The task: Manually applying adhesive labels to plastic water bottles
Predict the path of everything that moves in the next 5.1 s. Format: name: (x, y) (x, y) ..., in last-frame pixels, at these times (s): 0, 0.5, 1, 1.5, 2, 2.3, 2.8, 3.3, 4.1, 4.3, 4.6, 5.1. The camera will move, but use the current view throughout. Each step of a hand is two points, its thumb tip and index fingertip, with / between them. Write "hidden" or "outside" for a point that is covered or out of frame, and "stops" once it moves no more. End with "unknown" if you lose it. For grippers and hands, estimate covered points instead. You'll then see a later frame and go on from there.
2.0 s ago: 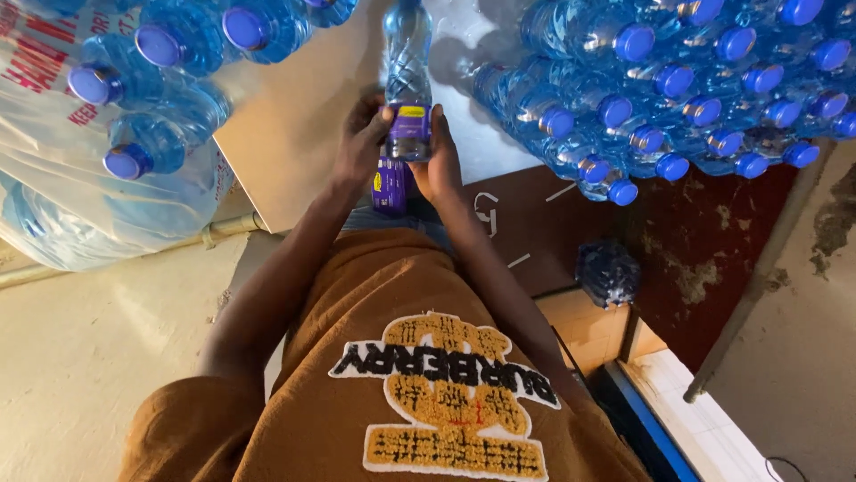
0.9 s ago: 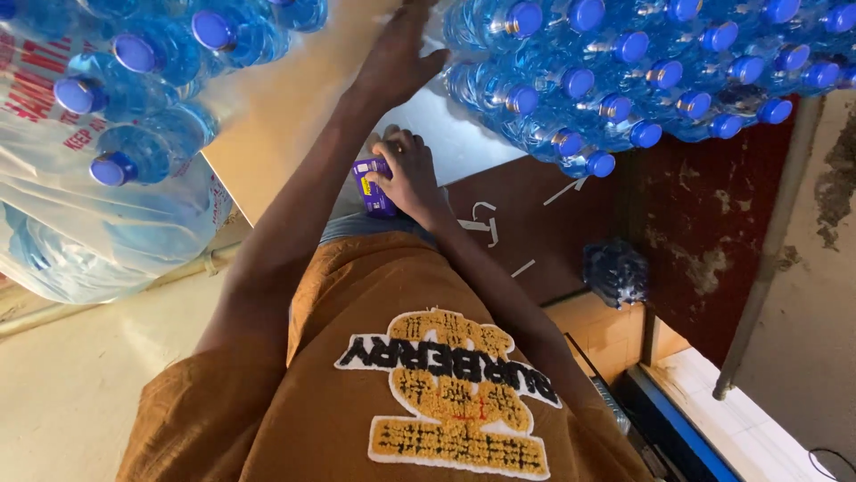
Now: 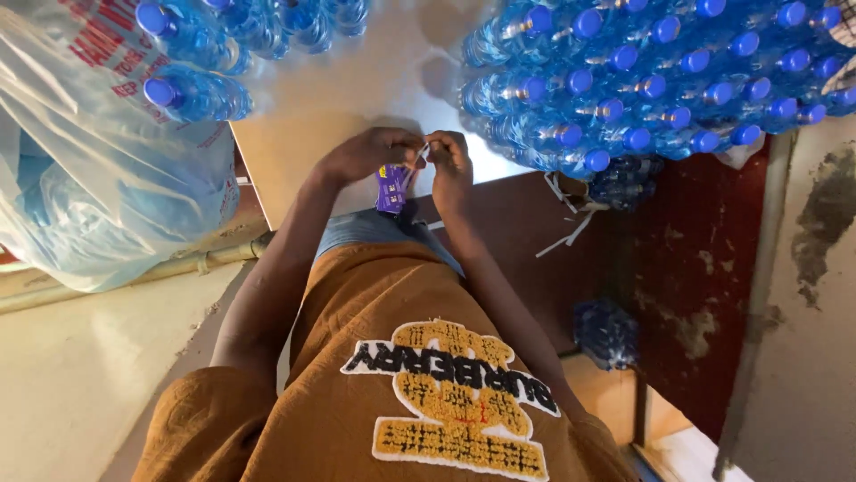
blue plastic water bottle: hidden hidden hidden hidden hidden hidden hidden hidden (365, 92) (350, 87) (344, 83) (339, 78)
purple adhesive label: (407, 166) (461, 165) (535, 223) (520, 264) (469, 249) (466, 281) (452, 227) (448, 190) (396, 170) (372, 143) (361, 124) (357, 126)
left hand: (413, 148)/(423, 142) (481, 178)/(478, 155) (469, 215)/(462, 203) (520, 255)/(522, 249) (493, 250)/(491, 242) (481, 262)/(491, 257) (441, 228)/(447, 222) (439, 221)/(429, 178) (377, 86)/(361, 90) (359, 83)/(338, 103) (343, 109)/(343, 114) (345, 124)/(344, 129)
right hand: (434, 141)/(429, 135) (467, 168)/(458, 164) (552, 235)/(547, 228) (524, 269)/(515, 260) (495, 259)/(503, 246) (487, 263)/(475, 271) (493, 253)/(475, 254) (461, 210)/(469, 209) (422, 164)/(418, 156) (399, 132)/(395, 126) (380, 108)/(381, 97) (373, 109)/(381, 97)

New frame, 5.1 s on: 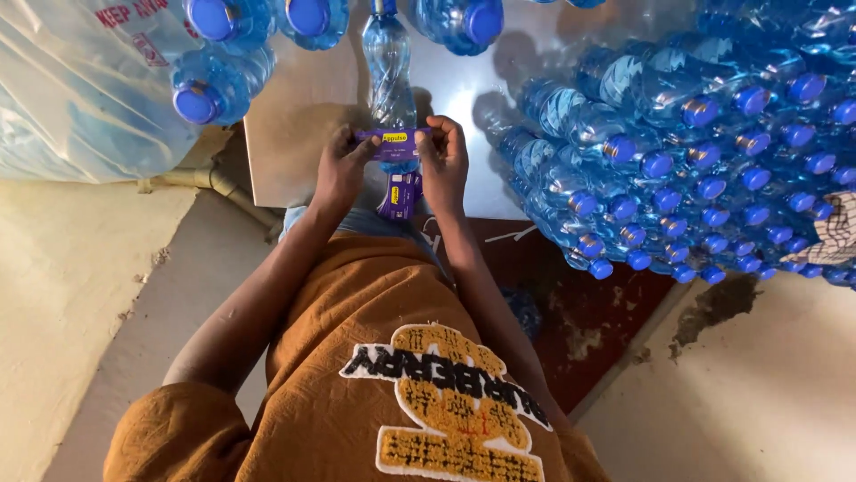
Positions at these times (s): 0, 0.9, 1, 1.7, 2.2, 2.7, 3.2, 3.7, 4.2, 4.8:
blue plastic water bottle: (389, 83) (382, 99) (379, 105) (379, 100) (418, 128) hidden hidden hidden hidden hidden
purple adhesive label: (392, 143) (384, 150) (381, 157) (386, 149) (429, 184) hidden hidden hidden hidden hidden
purple adhesive label: hidden hidden hidden hidden hidden hidden (411, 192) (417, 185) (412, 173) (440, 276)
left hand: (380, 136)/(375, 137) (396, 173)/(365, 142) (395, 175)/(366, 138) (384, 146)/(372, 115) (437, 177)/(431, 137) (576, 73)/(616, 14) (469, 114)/(477, 76) (410, 222)/(400, 158) (403, 205)/(404, 167) (430, 264)/(436, 254)
right hand: (417, 135)/(428, 121) (393, 163)/(411, 120) (393, 166)/(409, 120) (417, 130)/(395, 122) (452, 157)/(443, 155) (413, 185)/(447, 153) (422, 168)/(429, 172) (450, 178)/(447, 172) (422, 166)/(430, 161) (457, 283)/(445, 283)

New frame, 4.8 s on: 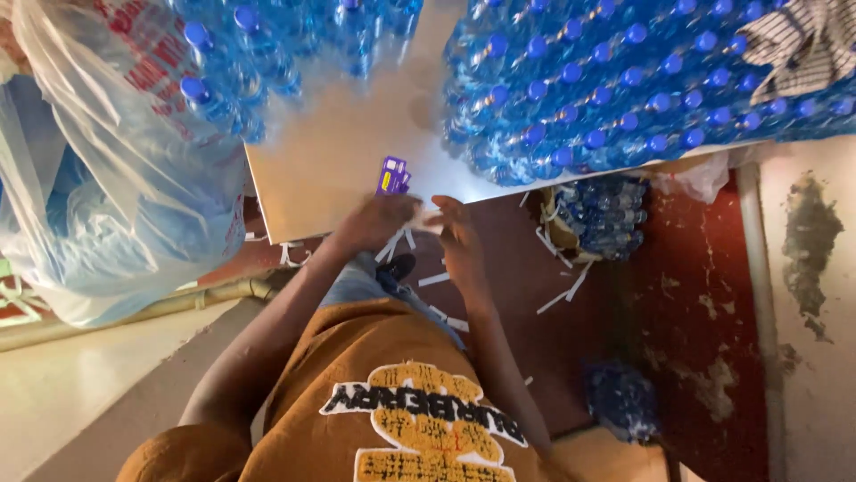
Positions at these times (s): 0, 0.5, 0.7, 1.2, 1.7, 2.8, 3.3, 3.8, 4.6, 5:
purple adhesive label: (424, 218) (447, 231) (468, 224) (455, 214) (482, 250) (352, 226) (320, 216) (319, 224) stops
white backing paper strip: hidden hidden hidden (424, 246) (355, 182) stops
left hand: (411, 209)/(413, 199) (465, 217)/(467, 217) (460, 221)/(463, 220) (452, 203)/(448, 189) (473, 232)/(462, 233) (326, 187)/(300, 195) (311, 219)/(303, 221) (305, 218)/(299, 226) (322, 235)/(300, 221) (321, 232)/(302, 220)
right hand: (443, 222)/(429, 219) (473, 221)/(466, 214) (464, 229)/(461, 218) (465, 252)/(467, 241) (496, 256)/(503, 251) (363, 228)/(371, 221) (328, 215)/(338, 203) (331, 214)/(340, 207) (325, 230)/(334, 213) (338, 206)/(338, 214)

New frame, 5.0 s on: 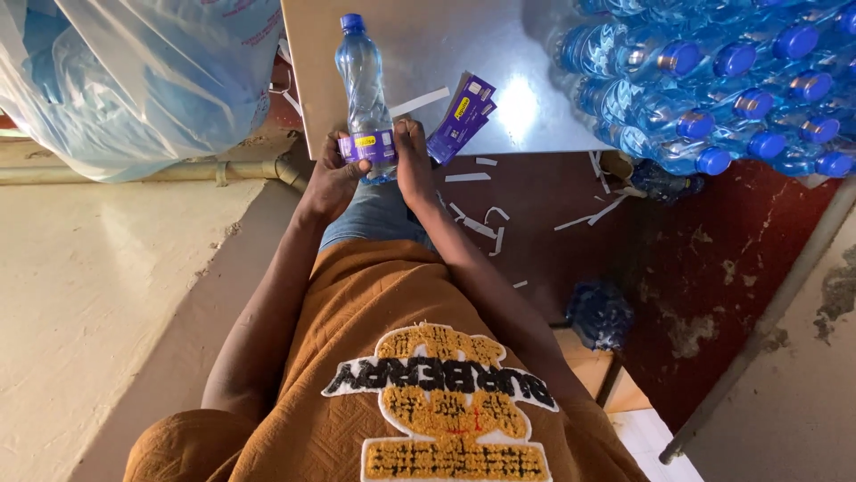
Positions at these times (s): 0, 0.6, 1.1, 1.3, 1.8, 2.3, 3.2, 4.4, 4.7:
blue plastic water bottle: (365, 102) (397, 108) (549, 79) (578, 102) (600, 99) stops
purple adhesive label: (368, 146) (410, 143) hidden hidden hidden hidden hidden hidden hidden
purple adhesive label: hidden hidden hidden hidden hidden (472, 137) (577, 175) (584, 233) (559, 187)
stack of purple labels: (461, 116) (461, 116) (464, 95) (462, 115) (452, 111) (457, 112) (465, 112) stops
left hand: (374, 162)/(352, 136) (418, 138)/(403, 110) (552, 120)/(552, 51) (559, 114)/(585, 70) (540, 113)/(546, 58) (500, 99)/(515, 102) (582, 196)/(584, 165) (589, 236)/(583, 228) (563, 180)/(564, 178)
right hand: (397, 122)/(393, 128) (419, 128)/(410, 137) (492, 141)/(499, 137) (501, 141)/(507, 140) (491, 94)/(489, 92) (517, 132)/(520, 131) (575, 185)/(560, 177) (599, 245)/(588, 223) (578, 226)/(571, 217)

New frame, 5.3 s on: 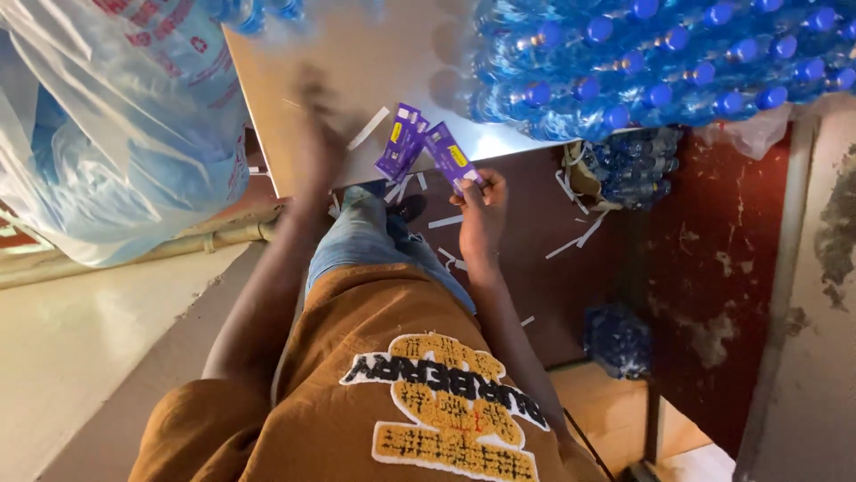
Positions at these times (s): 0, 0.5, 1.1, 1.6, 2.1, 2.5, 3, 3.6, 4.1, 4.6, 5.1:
blue plastic water bottle: hidden (279, 93) (320, 127) (321, 130) (315, 130) (311, 129) (336, 121) (456, 58) (510, 52) stops
purple adhesive label: (451, 157) (371, 184) (338, 173) (340, 178) (333, 179) (332, 167) (359, 157) hidden hidden hidden hidden
purple adhesive label: hidden hidden hidden hidden hidden hidden hidden hidden (385, 146) (371, 128) (426, 164)
stack of purple labels: (403, 142) (403, 142) (403, 142) (403, 142) (403, 142) (403, 142) (403, 142) (403, 142) (377, 159) (384, 151) (384, 151)
left hand: (348, 115)/(318, 83) (300, 92)/(285, 93) (335, 171)/(326, 173) (335, 175)/(327, 180) (324, 171)/(319, 174) (305, 159)/(318, 156) (359, 164)/(346, 126) (443, 80)/(445, 36) (430, 54)/(418, 25) (361, 110)/(359, 106) (434, 152)/(434, 132)
right hand: (461, 180)/(476, 176) (402, 176)/(403, 173) (354, 163)/(358, 156) (357, 164)/(360, 154) (355, 159)/(352, 153) (351, 147)/(348, 154) (366, 159)/(351, 167) (421, 160)/(425, 151) (385, 141)/(401, 126) (383, 109)/(388, 113) (441, 147)/(448, 136)

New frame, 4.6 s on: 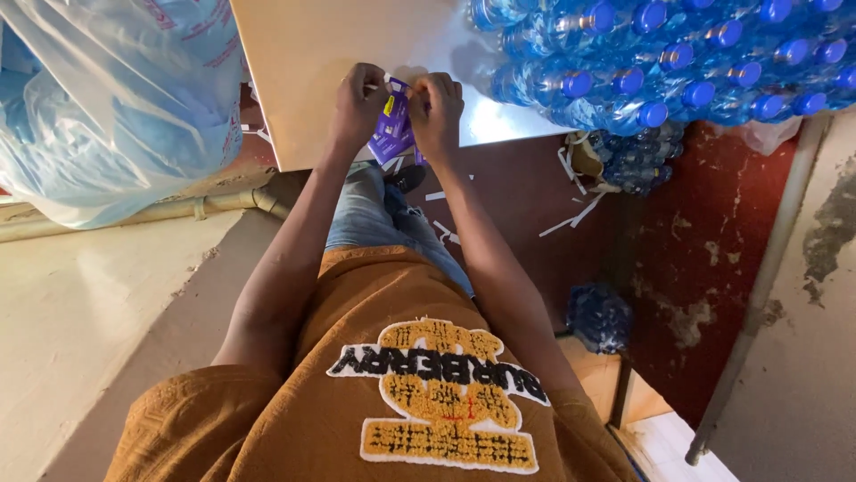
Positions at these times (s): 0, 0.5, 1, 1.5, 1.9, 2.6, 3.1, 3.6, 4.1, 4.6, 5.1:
purple adhesive label: (395, 107) (455, 154) (507, 157) (528, 186) (553, 232) (501, 126) (512, 175) (370, 163) (338, 137) (340, 137) (327, 137)
left hand: (385, 86)/(383, 81) (465, 141)/(465, 119) (522, 162)/(511, 146) (538, 182)/(519, 182) (550, 230)/(543, 211) (500, 162)/(500, 151) (359, 7)/outside (338, 78)/(314, 68) (330, 130)/(325, 136) (325, 133)/(323, 137) (313, 132)/(315, 135)
right hand: (410, 88)/(415, 93) (475, 139)/(482, 127) (512, 168)/(505, 166) (537, 204)/(534, 197) (571, 234)/(570, 229) (522, 220)/(524, 210) (519, 191)/(521, 188) (397, 154)/(395, 146) (354, 126)/(365, 114) (355, 126)/(367, 113) (358, 115)/(354, 111)

